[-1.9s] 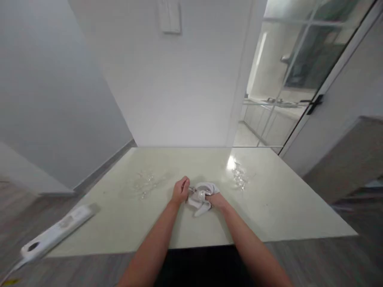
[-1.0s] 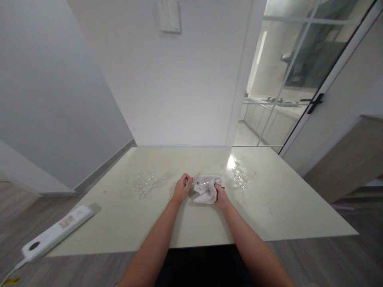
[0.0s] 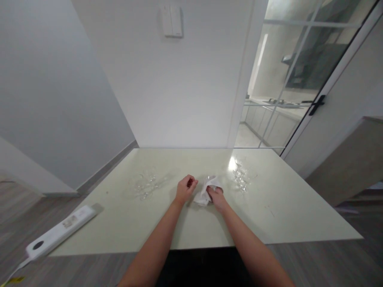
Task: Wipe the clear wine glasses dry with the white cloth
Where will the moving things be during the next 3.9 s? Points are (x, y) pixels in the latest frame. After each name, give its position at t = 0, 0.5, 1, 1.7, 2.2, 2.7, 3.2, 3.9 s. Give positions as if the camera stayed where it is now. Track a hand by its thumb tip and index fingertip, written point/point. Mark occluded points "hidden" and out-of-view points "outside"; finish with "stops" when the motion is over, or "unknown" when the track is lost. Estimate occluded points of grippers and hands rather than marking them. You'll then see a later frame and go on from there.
white cloth: (207, 192) (203, 200) (204, 200) (204, 199) (208, 188) (203, 194) (201, 205) (206, 212)
clear wine glass: (209, 182) (200, 181) (200, 182) (200, 182) (192, 177) (195, 179) (195, 164) (227, 168)
left hand: (197, 181)/(195, 184) (200, 181)/(201, 175) (204, 184)/(202, 176) (205, 185)/(202, 179) (188, 173)/(189, 172) (200, 180)/(192, 170) (203, 166)/(191, 156) (233, 166)/(226, 156)
right hand: (207, 187)/(206, 185) (202, 196)/(201, 191) (202, 196)/(201, 190) (202, 195)/(201, 188) (214, 180)/(212, 178) (207, 185)/(206, 181) (199, 192)/(197, 187) (199, 196)/(198, 195)

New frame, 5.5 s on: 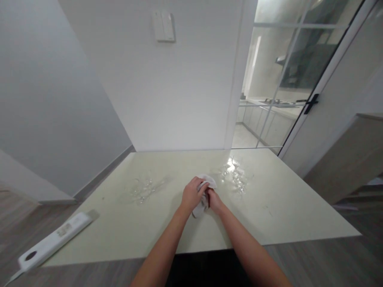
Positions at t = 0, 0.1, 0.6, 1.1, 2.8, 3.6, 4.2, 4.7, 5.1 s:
white cloth: (203, 196) (201, 198) (205, 198) (206, 194) (206, 199) (205, 196) (206, 200) (204, 197) (204, 206)
clear wine glass: (145, 183) (145, 183) (145, 183) (145, 183) (198, 193) (198, 193) (198, 192) (197, 189) (198, 198)
left hand: (208, 185)/(209, 184) (211, 189)/(212, 184) (209, 198)/(209, 187) (154, 191)/(153, 190) (188, 187)/(188, 192) (190, 187)/(189, 192) (186, 186)/(187, 192) (183, 182)/(185, 189) (185, 189)/(185, 195)
right hand: (206, 188)/(200, 188) (207, 188)/(202, 189) (207, 188)/(206, 187) (213, 183)/(203, 184) (204, 198)/(206, 192) (201, 198)/(205, 184) (205, 192)/(205, 192) (207, 188)/(204, 187) (201, 200)/(200, 196)

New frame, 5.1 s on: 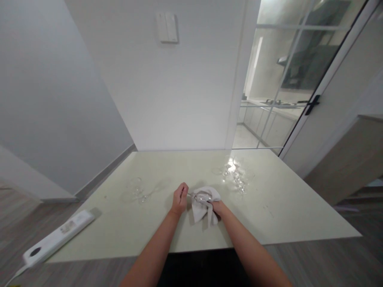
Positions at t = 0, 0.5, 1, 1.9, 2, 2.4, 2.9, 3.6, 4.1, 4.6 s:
white cloth: (205, 205) (203, 206) (202, 205) (209, 201) (209, 200) (215, 192) (204, 204) (203, 204) (206, 195) (204, 192)
clear wine glass: (199, 197) (199, 198) (199, 198) (201, 190) (203, 186) (208, 191) (196, 187) (196, 189) (190, 183) (188, 182)
left hand: (187, 188)/(186, 195) (186, 185)/(188, 193) (187, 184)/(188, 192) (189, 184)/(190, 189) (193, 186)/(192, 189) (197, 190)/(196, 186) (195, 189)/(197, 181) (196, 189)/(198, 181) (186, 182)/(189, 178) (191, 184)/(186, 178)

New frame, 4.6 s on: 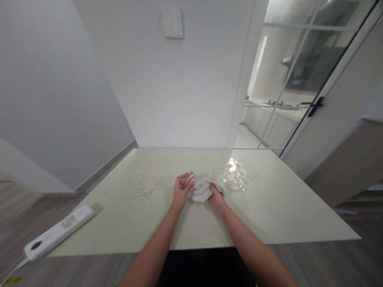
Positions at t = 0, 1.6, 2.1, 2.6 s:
white cloth: (205, 191) hidden hidden (206, 201)
clear wine glass: (190, 180) (226, 174) (228, 177) (230, 176)
left hand: (192, 183)/(187, 176) (235, 174)/(227, 167) (232, 189)/(232, 189) (206, 185)/(204, 176)

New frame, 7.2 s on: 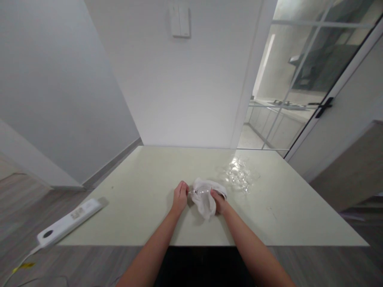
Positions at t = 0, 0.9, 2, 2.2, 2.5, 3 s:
white cloth: (206, 199) hidden (209, 203) (209, 203) (208, 202) (210, 191)
clear wine glass: (199, 193) hidden (203, 186) (202, 186) (200, 183) (190, 177)
left hand: (186, 183)/(188, 192) (208, 188)/(202, 180) (202, 184)/(202, 179) (203, 185)/(203, 179) (199, 182)/(201, 178) (183, 175)/(185, 173)

